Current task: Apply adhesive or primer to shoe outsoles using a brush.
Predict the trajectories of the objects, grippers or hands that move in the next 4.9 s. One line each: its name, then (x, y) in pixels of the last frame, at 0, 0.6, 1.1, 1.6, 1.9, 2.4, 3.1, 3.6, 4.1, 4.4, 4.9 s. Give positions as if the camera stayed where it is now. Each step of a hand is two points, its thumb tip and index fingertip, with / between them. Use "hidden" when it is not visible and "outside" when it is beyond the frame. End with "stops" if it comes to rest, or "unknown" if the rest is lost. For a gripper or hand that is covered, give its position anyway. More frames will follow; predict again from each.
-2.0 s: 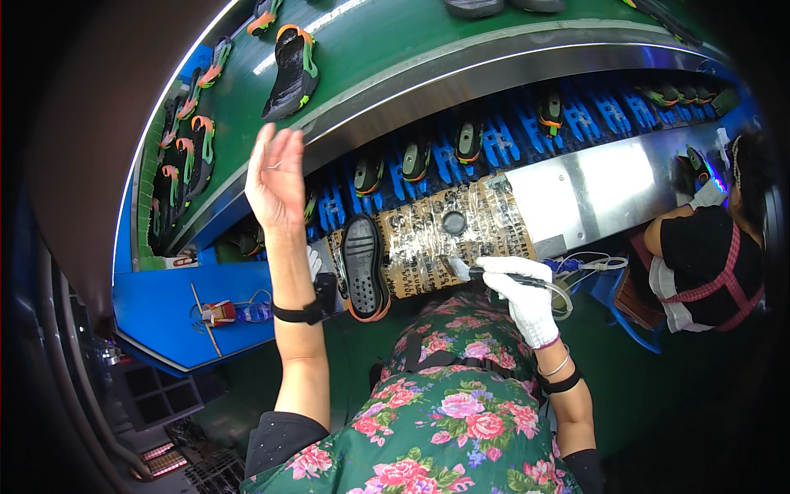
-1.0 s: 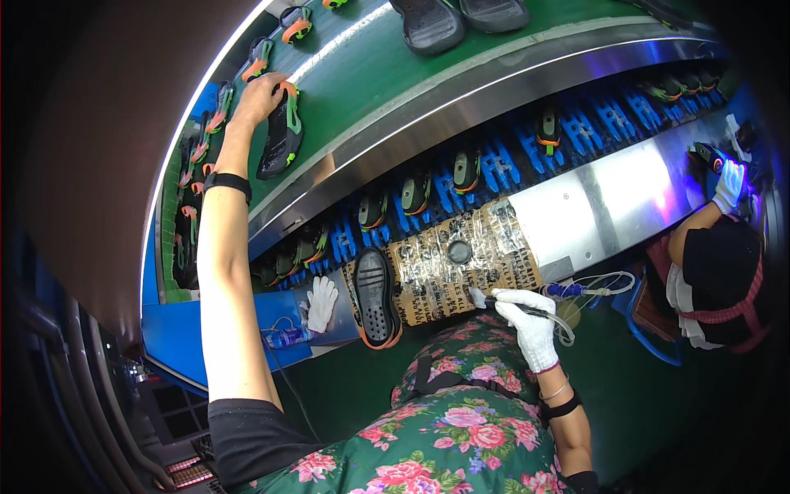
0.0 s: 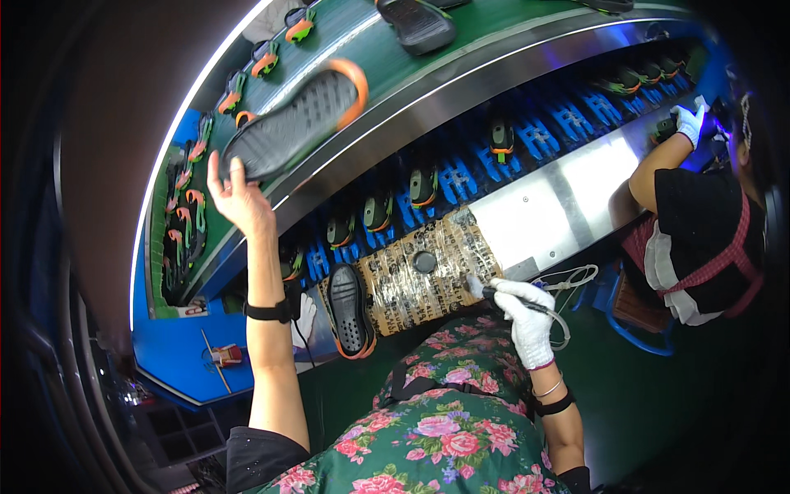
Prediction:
glue brush with hose: (490, 291) (417, 306) (404, 284) (386, 273) (399, 258) (388, 293) (402, 313) (409, 318) (406, 328) (409, 327) (419, 326)
black outsole with orange heel: (294, 121) (415, 324) (406, 293) (424, 288) (420, 285) (411, 275) (404, 278) (387, 268) (372, 266) (370, 261) (371, 257)
left hand: (235, 160)/(215, 153) (406, 278)/(417, 264) (361, 271)/(433, 270) (371, 274)/(446, 259) (372, 272)/(445, 251) (369, 272)/(427, 252) (361, 263)/(432, 266) (337, 257)/(421, 254) (317, 257)/(406, 250) (313, 257)/(403, 243) (310, 255)/(410, 246)
right hand: (500, 299)/(500, 286) (439, 321)/(435, 297) (423, 303)/(417, 286) (413, 319)/(390, 301) (420, 318)/(401, 297) (419, 321)/(404, 310) (429, 342)/(412, 330) (429, 356)/(407, 343) (430, 354)/(419, 349) (433, 357)/(419, 344) (440, 356)/(430, 344)

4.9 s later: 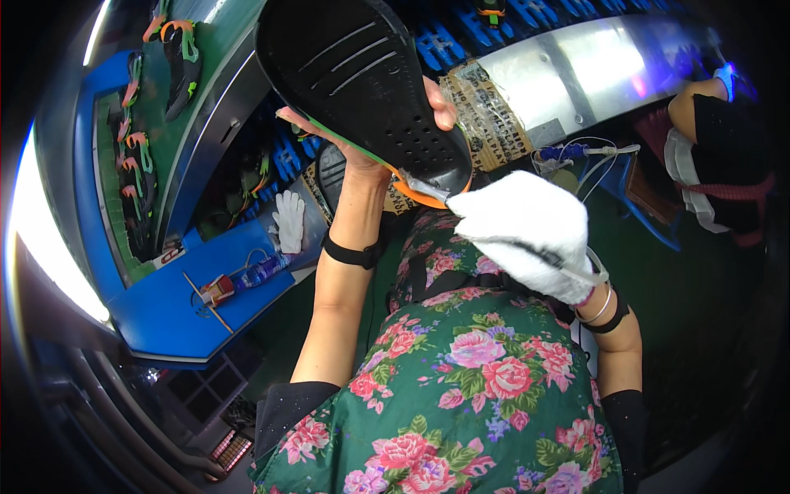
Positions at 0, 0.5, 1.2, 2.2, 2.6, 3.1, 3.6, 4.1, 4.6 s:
glue brush with hose: (444, 198) (446, 201) (466, 202) (475, 182) (479, 162) (486, 102) (451, 105) (473, 83) (443, 163)
black outsole with orange heel: (364, 93) (372, 81) (423, 93) (451, 124) (463, 150) (465, 114) (470, 121) (450, 93) (415, 72)
left hand: (271, 127)/(417, 86) (267, 133)/(419, 76) (296, 93)/(444, 45) (402, 81)/(472, 91) (452, 155)/(481, 155) (407, 119)/(486, 105) (434, 124)/(494, 116) (406, 96)/(481, 77) (363, 83)/(479, 54)
right hand: (478, 238)/(466, 221) (479, 244)/(459, 235) (496, 236)/(490, 226) (509, 204)/(506, 191) (508, 199)/(496, 180) (516, 160)/(512, 143) (504, 182)/(480, 140) (506, 156)/(484, 123) (489, 204)/(471, 186)

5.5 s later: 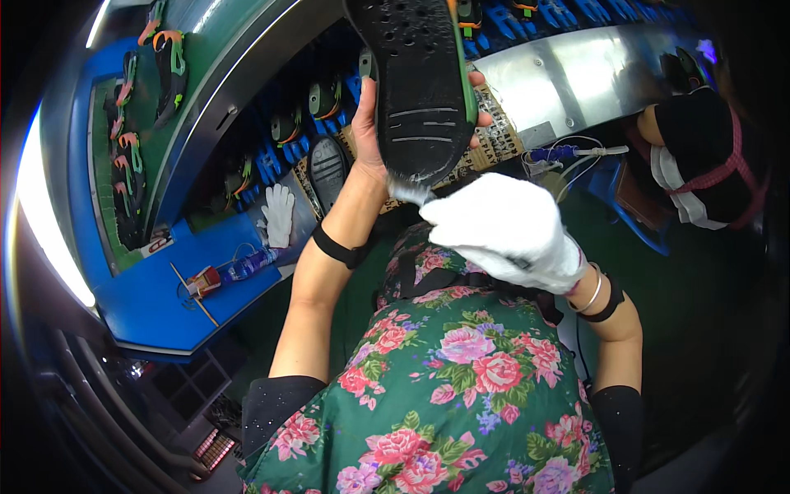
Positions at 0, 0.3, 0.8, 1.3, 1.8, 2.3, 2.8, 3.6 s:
glue brush with hose: (428, 199) (442, 179) (441, 182) (431, 140) (462, 135) (479, 131) (519, 106) (452, 76)
black outsole with orange heel: (417, 68) (449, 77) (457, 64) (378, 93) (194, 19) (191, 27) stops
black outsole with orange heel: hidden hidden hidden hidden outside outside (365, 177) (447, 125)
left hand: (340, 77)/(439, 50) (386, 56)/(467, 64) (389, 60)/(452, 67) (323, 113)/(403, 79) (185, 76)/(225, 13) outside (313, 94)/(317, 92) (367, 103)/(456, 84)
right hand: (457, 244)/(439, 232) (471, 230)/(446, 215) (471, 207)/(467, 198) (483, 152)/(473, 129) (480, 146)/(476, 122) (499, 143)/(496, 119) (541, 130)/(540, 105) (487, 110)/(477, 83)

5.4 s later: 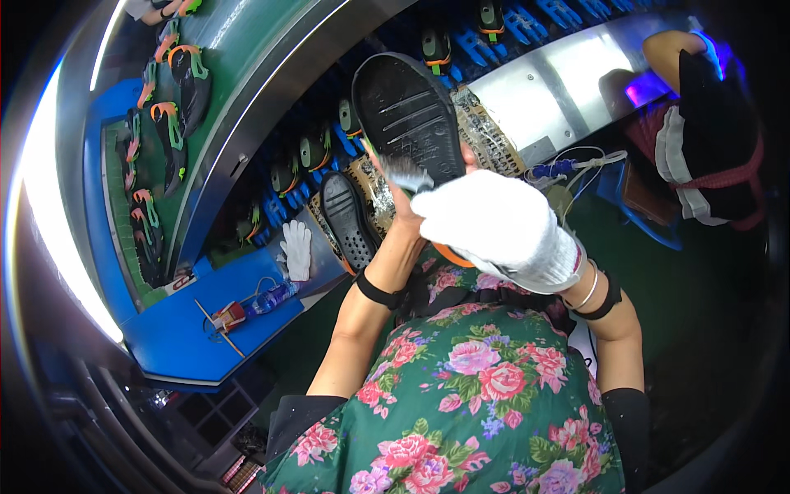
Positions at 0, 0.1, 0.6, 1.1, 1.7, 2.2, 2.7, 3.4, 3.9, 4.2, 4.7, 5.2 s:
glue brush with hose: (423, 186) (422, 195) (439, 189) (453, 189) (459, 197) (449, 197) (472, 212) (462, 216) (465, 234) (483, 204) (483, 156) (491, 121)
black outsole with orange heel: (413, 146) (405, 146) (391, 122) (375, 113) (372, 107) (374, 100) (382, 104) (443, 116) (494, 147) (452, 148) (446, 156) (474, 142)
left hand: (358, 154)/(457, 142) (347, 154)/(452, 141) (326, 137)/(435, 119) (304, 133)/(414, 100) (330, 110)/(420, 99) (298, 131)/(419, 93) (310, 121)/(419, 92) (351, 85)/(474, 80) (437, 85)/(500, 116) (412, 112)/(474, 125) (415, 165)/(445, 157) (419, 136)/(500, 122)
right hand: (449, 235)/(426, 219) (466, 228)/(445, 212) (463, 235)/(444, 221) (481, 233)/(470, 217) (492, 225)/(487, 217) (482, 231)/(480, 224) (496, 218)/(494, 210) (485, 251)/(465, 236) (502, 270)/(475, 262) (511, 216)/(507, 205) (504, 194)/(494, 169) (526, 179)/(519, 159)

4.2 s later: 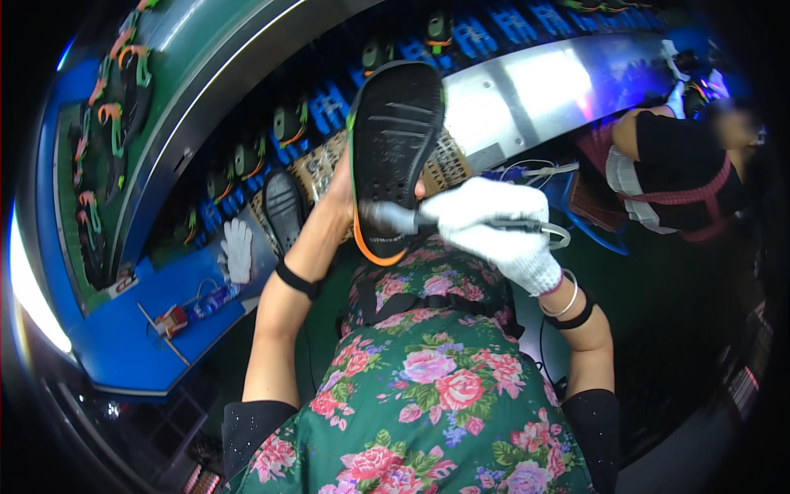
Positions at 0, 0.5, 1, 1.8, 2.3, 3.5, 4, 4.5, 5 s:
glue brush with hose: (420, 222) (422, 177) (435, 145) (397, 158) (422, 159) (394, 236) (390, 264) (398, 219) (420, 194)
black outsole with orange heel: (391, 158) (385, 165) (414, 154) (417, 151) (384, 127) (351, 108) (395, 121) (437, 104) (412, 138)
left hand: (354, 120)/(417, 137) (353, 174)/(384, 167) (359, 148)/(444, 136) (380, 153)/(439, 149) (339, 131)/(437, 103) (296, 108)/(403, 71) (315, 99)/(422, 88) (363, 100)/(416, 100) (364, 132)/(424, 128)
right hand: (448, 235)/(444, 224) (442, 215)/(433, 192) (465, 205)/(460, 188) (438, 224)/(418, 194) (448, 231)/(430, 194) (429, 280)/(412, 264) (429, 296)/(409, 286) (426, 269)/(405, 257) (452, 213)/(439, 199)

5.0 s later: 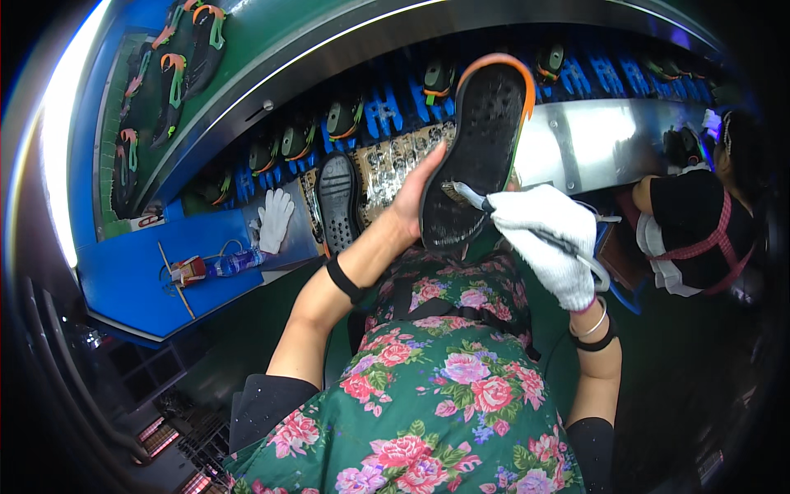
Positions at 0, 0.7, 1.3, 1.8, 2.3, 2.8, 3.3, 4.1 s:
glue brush with hose: (485, 204) (494, 198) (503, 209) (525, 204) (567, 194) (578, 176) (559, 172) (513, 174)
black outsole with orange heel: (476, 154) (238, 60) hidden hidden hidden hidden hidden hidden
left hand: (435, 138)/(487, 149) (185, 74)/(258, 14) (639, 6)/outside outside outside outside outside outside
right hand: (508, 227)/(502, 211) (510, 212)/(508, 192) (514, 218)/(512, 202) (534, 213)/(533, 201) (575, 203)/(573, 191) (588, 190)/(586, 177) (567, 177)/(562, 164) (522, 182)/(519, 168)

